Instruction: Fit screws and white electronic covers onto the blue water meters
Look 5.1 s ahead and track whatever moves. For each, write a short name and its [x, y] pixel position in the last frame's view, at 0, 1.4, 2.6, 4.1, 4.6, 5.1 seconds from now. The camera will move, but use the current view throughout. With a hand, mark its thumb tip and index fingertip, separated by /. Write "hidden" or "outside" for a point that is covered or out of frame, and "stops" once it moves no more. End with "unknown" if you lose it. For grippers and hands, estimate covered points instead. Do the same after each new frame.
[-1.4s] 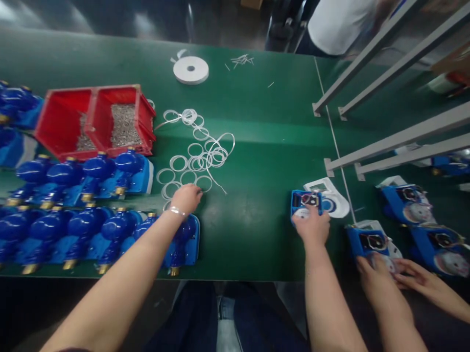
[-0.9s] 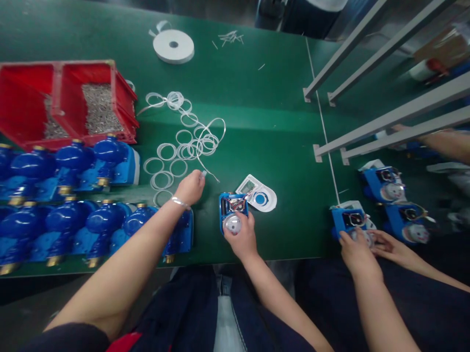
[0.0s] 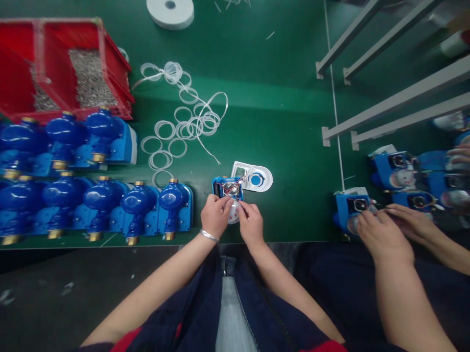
blue water meter: [228, 197] [230, 199] [228, 198] hidden hidden [237, 211]
white meter cover with blue lid: [252, 177] [253, 175] [248, 183] hidden hidden [265, 202]
small white gasket ring: hidden [251, 186] [221, 173] hidden hidden hidden
left hand: [230, 200]/[229, 198] [228, 175]/[230, 175] [216, 171]/[214, 173] unknown
right hand: [240, 208]/[237, 202] [260, 177]/[262, 179] [283, 164]/[280, 159] unknown

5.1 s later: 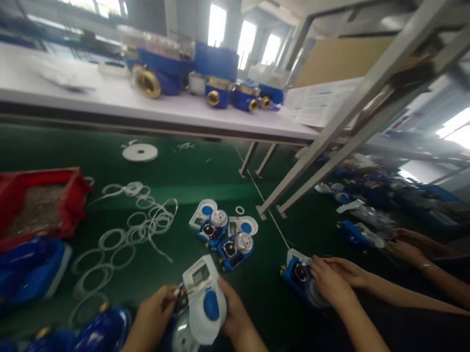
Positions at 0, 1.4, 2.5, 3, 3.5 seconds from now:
blue water meter: [182, 327] [171, 317] stops
white meter cover with blue lid: [205, 298] [183, 298] [176, 306] stops
left hand: [175, 299]/[177, 304] [172, 303]/[174, 302] [165, 304]/[167, 293] [156, 308]/[160, 297] [158, 312]/[162, 289]
right hand: [300, 268]/[292, 268] [184, 297]/[186, 273] [172, 326]/[177, 293] [171, 326]/[177, 292] [170, 327]/[173, 295]

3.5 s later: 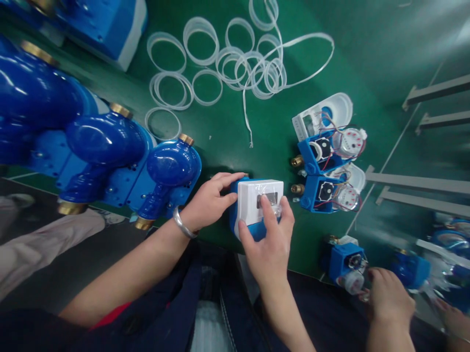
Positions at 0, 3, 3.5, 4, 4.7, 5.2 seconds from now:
blue water meter: [245, 208] hidden [218, 202] stops
blue water meter: [328, 194] hidden [311, 202] [276, 213] [287, 220] [287, 220]
white meter cover with blue lid: [350, 176] hidden [350, 197] [313, 230] [312, 230] [318, 233]
translucent sealing ring: hidden hidden hidden hidden [203, 99] [265, 233]

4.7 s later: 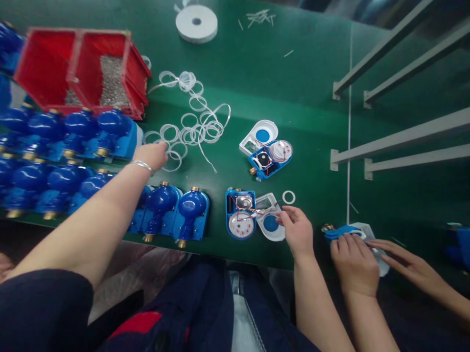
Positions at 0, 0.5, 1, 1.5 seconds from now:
translucent sealing ring: [171, 159] [239, 231] [244, 226] hidden
left hand: [170, 154]/[166, 155] [236, 229]/[235, 221] [237, 217]/[237, 215] [230, 218]/[232, 212]
right hand: [281, 212]/[282, 208] [328, 240]/[320, 233] [269, 231]/[261, 223] [329, 239]/[320, 230]

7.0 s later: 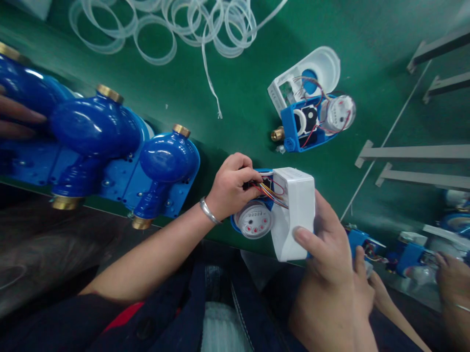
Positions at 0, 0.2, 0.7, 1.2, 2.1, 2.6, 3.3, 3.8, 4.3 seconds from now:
blue water meter: [254, 203] [254, 204] [253, 202] [254, 200] [253, 204] [240, 246] [230, 206] [224, 203] [217, 198]
white meter cover with blue lid: [293, 213] [293, 213] [274, 205] [268, 199] [265, 208] [252, 243] hidden hidden hidden
left hand: [266, 183]/[264, 182] [266, 189]/[267, 187] [261, 175]/[257, 185] [254, 179]/[257, 180] [262, 188]/[247, 157] [263, 202]/[260, 214] [224, 210]/[216, 224] [250, 140]/[243, 139] [175, 65]/[172, 63]
right hand: [295, 225]/[301, 184] [294, 225]/[302, 183] [266, 221]/[289, 183] [258, 212]/[278, 182] [263, 244]/[269, 214] [313, 214]/[293, 196] [242, 221]/[247, 196] unknown

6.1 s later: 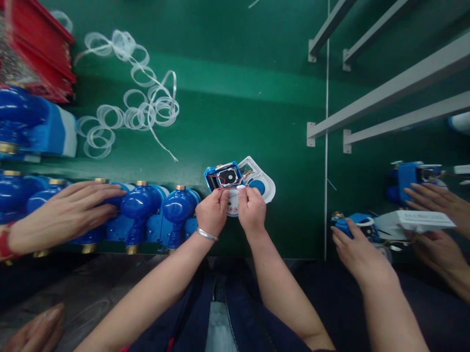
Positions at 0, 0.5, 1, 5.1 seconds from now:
blue water meter: [225, 186] [227, 186] [236, 197] [239, 206]
white meter cover with blue lid: [257, 181] [255, 181] hidden [279, 227]
left hand: [226, 192]/[225, 197] [225, 192]/[225, 195] [232, 202]/[232, 204] [265, 253]/[262, 254]
right hand: [244, 188]/[239, 196] [265, 181]/[266, 177] unknown

